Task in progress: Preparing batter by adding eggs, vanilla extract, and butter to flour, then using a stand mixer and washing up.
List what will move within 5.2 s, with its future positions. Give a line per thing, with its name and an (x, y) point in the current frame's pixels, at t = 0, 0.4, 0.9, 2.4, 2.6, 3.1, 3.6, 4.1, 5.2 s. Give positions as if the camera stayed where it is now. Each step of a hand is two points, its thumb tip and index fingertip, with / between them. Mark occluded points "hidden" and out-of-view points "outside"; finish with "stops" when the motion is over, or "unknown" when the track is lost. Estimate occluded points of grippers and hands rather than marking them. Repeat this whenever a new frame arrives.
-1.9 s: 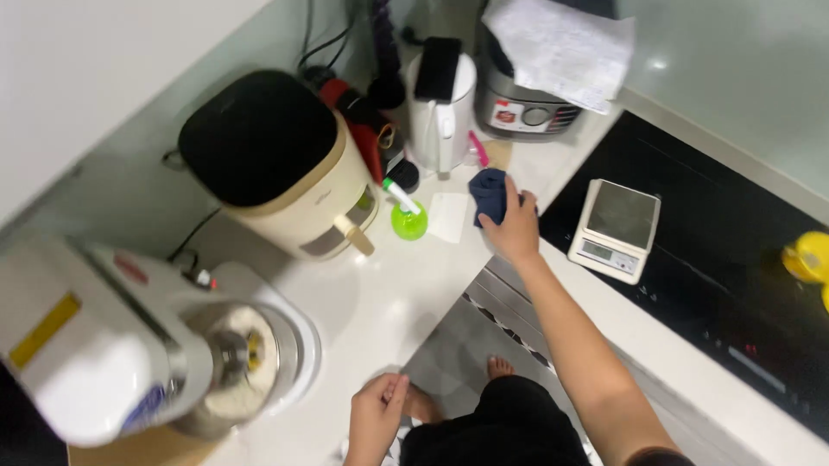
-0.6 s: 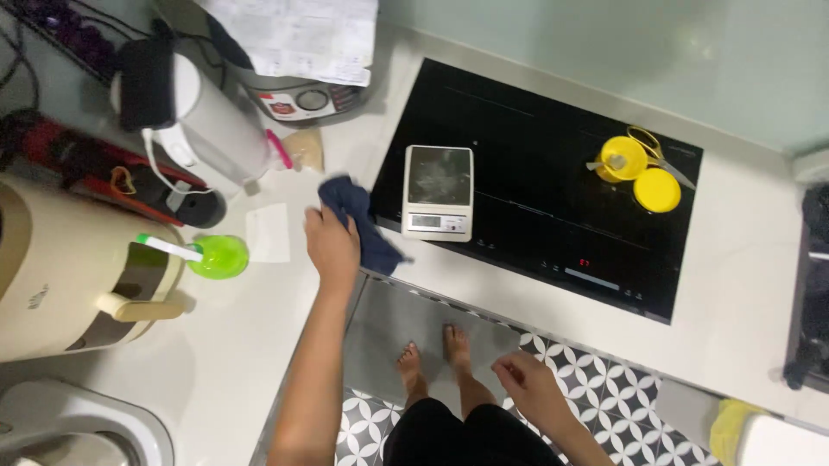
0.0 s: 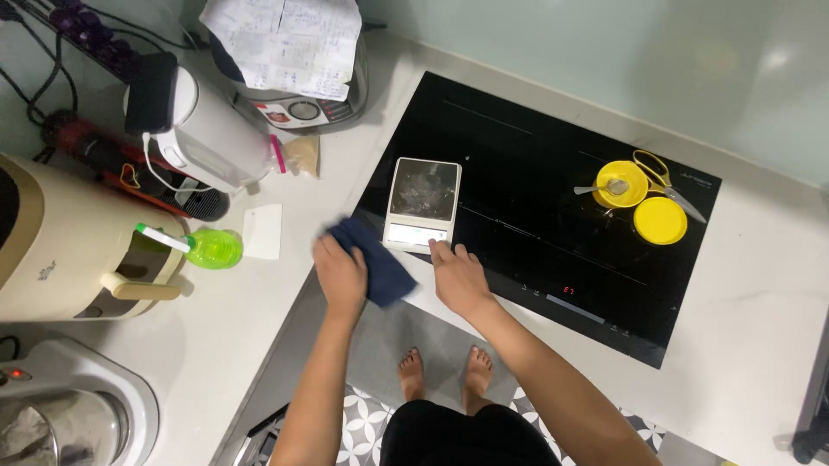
dark blue cloth: (372, 259) (403, 283) (348, 245) (652, 364) (503, 254) (753, 344) (813, 434) (813, 434) outside
white digital kitchen scale: (422, 205) (426, 203) (432, 201) (443, 242) (443, 242) (443, 242) (443, 242) (443, 242) hidden
black saucepan: hidden hidden hidden outside outside outside outside outside (551, 178)
left hand: (361, 252)/(339, 238) (415, 281)/(399, 259) (356, 243)/(353, 222) (610, 377)/(641, 361) (524, 301)/(514, 260) (765, 395)/(760, 347) outside/(767, 442) outside outside
right hand: (445, 278)/(434, 244) (451, 279)/(436, 240) (460, 276)/(441, 241) (592, 447)/(593, 432) outside (759, 451)/(792, 465) outside (780, 414)/(784, 422) outside

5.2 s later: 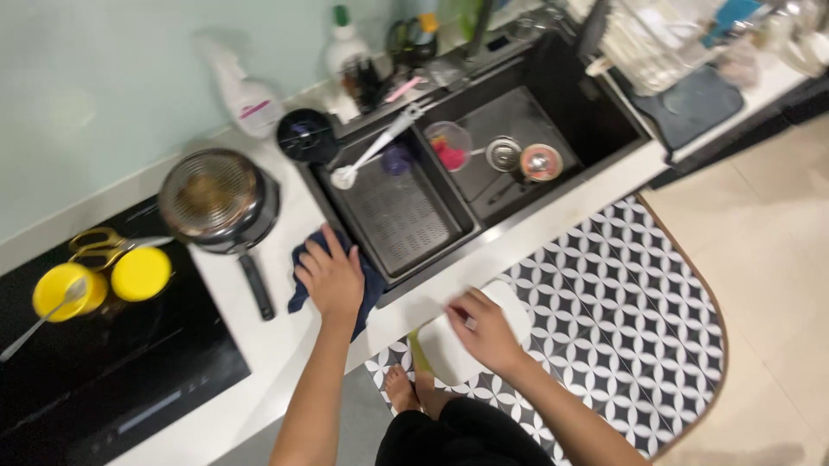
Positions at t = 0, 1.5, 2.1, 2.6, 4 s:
dark blue cloth: (337, 276) (796, 173) (786, 168) outside outside
black saucepan: (220, 203) (220, 203) (640, 147) (773, 170) outside
steel ladle: (535, 166) (535, 166) (535, 166) (583, 243) (552, 328)
left hand: (360, 255)/(327, 232) (380, 204)/(356, 204) (436, 319)/(424, 314) (464, 308)/(457, 308) (525, 317)/(502, 303)
right hand: (447, 311)/(448, 307) (717, 202)/(703, 201) (671, 226)/(671, 187) (558, 249)/(561, 249) (547, 326)/(542, 334)

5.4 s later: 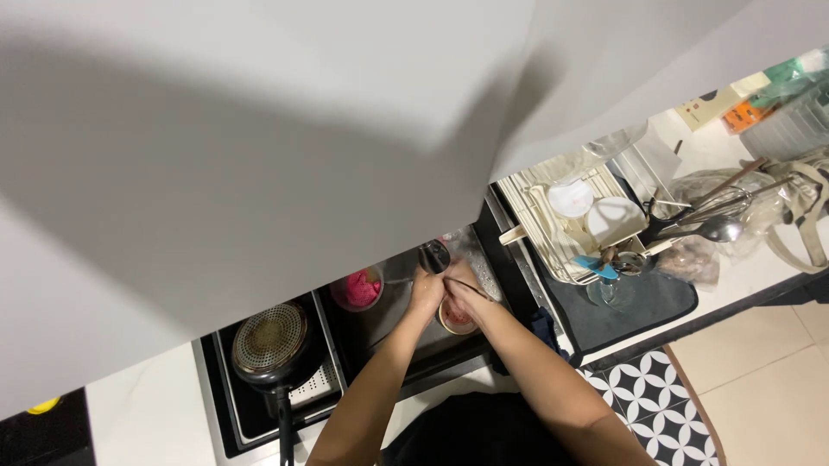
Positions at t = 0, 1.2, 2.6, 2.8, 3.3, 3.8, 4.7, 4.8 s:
small white bowl with pink interior: (457, 315) (445, 280) (430, 234) hidden hidden hidden (472, 269) (459, 267)
steel ladle: (456, 281) (446, 254) (577, 164) (621, 156) (686, 195) (678, 150) (707, 268) (707, 268)
left hand: (440, 257)/(445, 250) (448, 277)/(448, 238) (581, 201)/(601, 168) (607, 179)/(629, 155) (648, 201)/(661, 186) (648, 173)/(656, 149) (458, 270)/(454, 262) (463, 262)/(458, 260)
right hand: (431, 265)/(433, 266) (437, 276)/(436, 252) (426, 249)/(415, 251) (425, 245)/(410, 250) (433, 245)/(416, 253) (441, 246)/(426, 257) (465, 242)/(442, 253) (472, 241)/(447, 253)

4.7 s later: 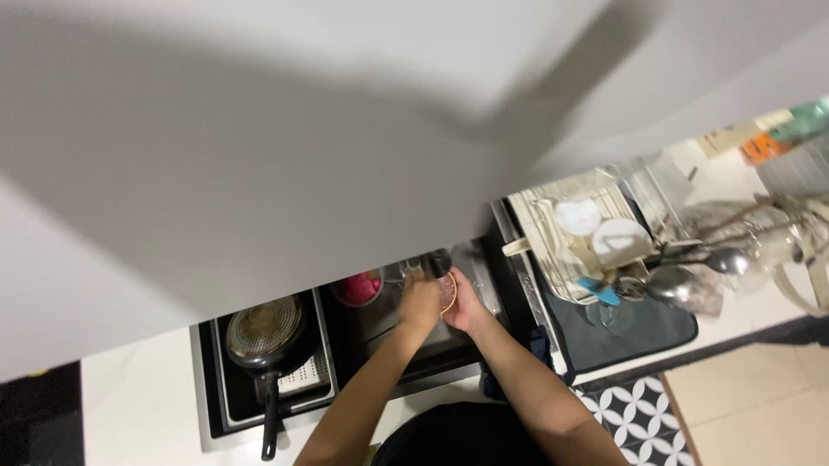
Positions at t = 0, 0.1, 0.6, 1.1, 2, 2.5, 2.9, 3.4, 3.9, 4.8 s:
small white bowl with pink interior: (444, 293) (436, 285) (457, 304) (448, 304) (460, 302) (453, 304) (447, 306) (448, 311) (470, 305) (577, 233)
left hand: (435, 290)/(432, 282) (442, 283)/(436, 280) (465, 297)/(463, 287) (436, 276)/(444, 270) (456, 309)/(462, 300) (436, 288)/(431, 282) (433, 300)/(438, 288) (459, 287)/(448, 284) (465, 334)/(468, 276) (532, 244)/(509, 229)
right hand: (446, 263)/(421, 272) (453, 262)/(427, 272) (455, 276)/(443, 282) (441, 286)/(442, 277) (465, 266)/(438, 280) (450, 295)/(446, 278) (444, 292)/(445, 288) (439, 297)/(433, 314) (464, 273)/(446, 286) (449, 247)/(443, 262)

